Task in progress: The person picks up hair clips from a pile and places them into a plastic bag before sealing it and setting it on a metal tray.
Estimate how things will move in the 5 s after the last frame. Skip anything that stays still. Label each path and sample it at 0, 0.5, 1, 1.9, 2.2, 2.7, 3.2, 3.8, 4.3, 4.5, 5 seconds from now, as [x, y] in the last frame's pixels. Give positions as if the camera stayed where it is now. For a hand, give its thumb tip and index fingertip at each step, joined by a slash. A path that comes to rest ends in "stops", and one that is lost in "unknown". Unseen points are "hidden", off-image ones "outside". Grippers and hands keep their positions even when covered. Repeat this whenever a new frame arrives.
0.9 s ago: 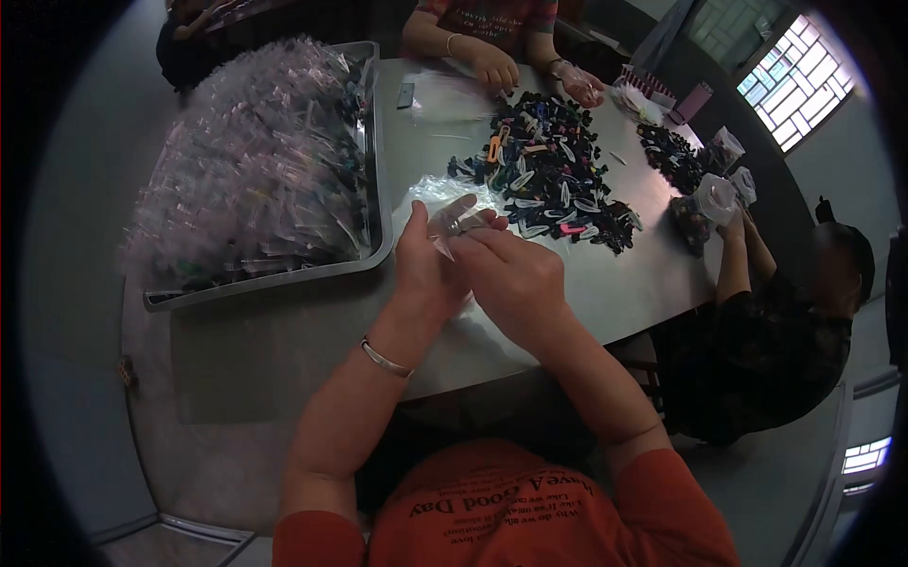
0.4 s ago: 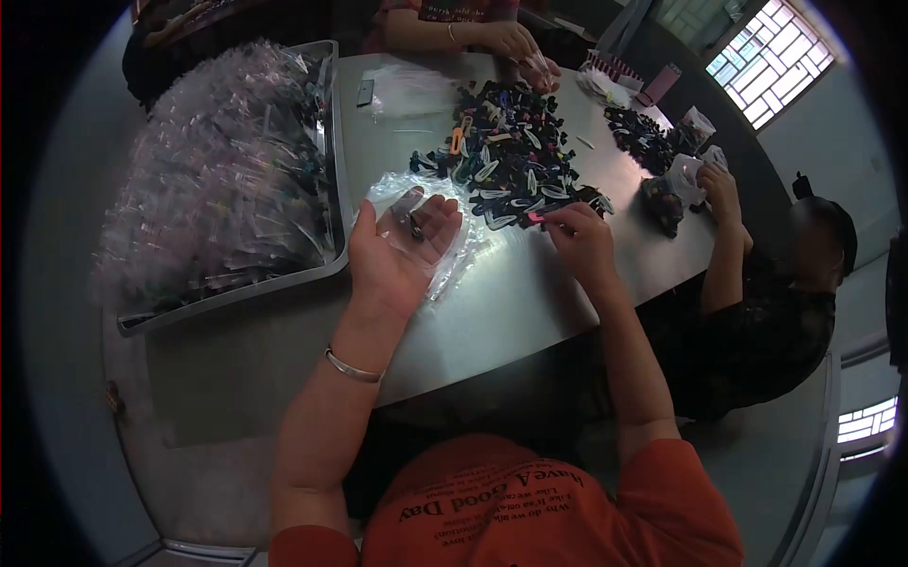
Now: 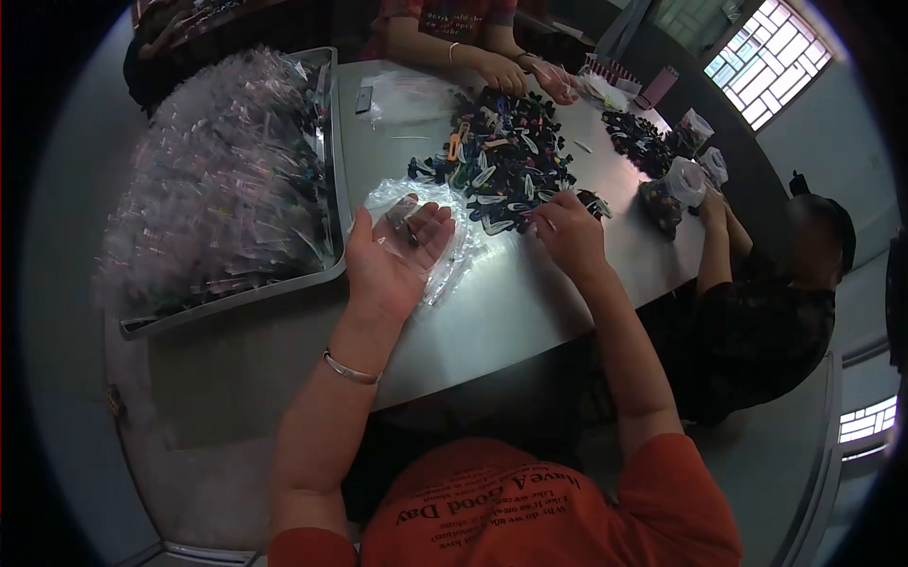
pink snap hair clip: [533, 221] [534, 221] [536, 220] [400, 223] stops
left hand: [360, 208]/[414, 201] [361, 209]/[413, 202] [365, 210]/[416, 203] [372, 208]/[424, 196] [376, 211]/[432, 195] [366, 215]/[418, 206] [368, 208]/[419, 201] [367, 204]/[418, 197] [367, 202]/[422, 196] [365, 204]/[417, 198] [369, 201]/[425, 193]
right hand: [538, 219]/[539, 213] [534, 231]/[533, 223] [548, 229]/[540, 218] [439, 244]/[447, 223] [437, 240]/[430, 230] [735, 436]/[696, 440] [689, 449]/[656, 445] [681, 410]/[651, 411] [648, 379]/[619, 375] [634, 381]/[605, 376] [630, 369]/[604, 360]

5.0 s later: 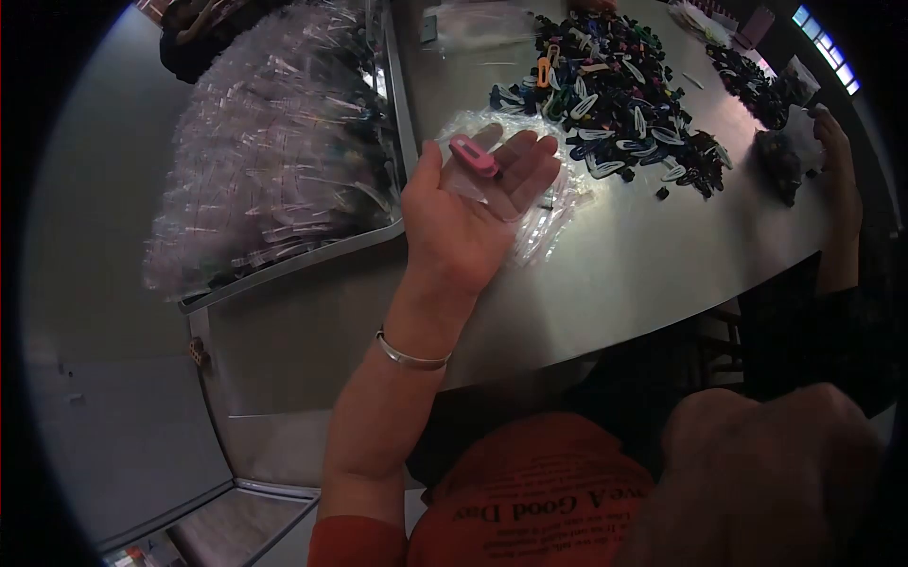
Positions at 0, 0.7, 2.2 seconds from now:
left hand: [434, 138]/[507, 124] [417, 148]/[484, 135] [428, 144]/[491, 136]
right hand: [771, 446]/[748, 434] [626, 185]/[639, 161] [677, 182]/[677, 168]

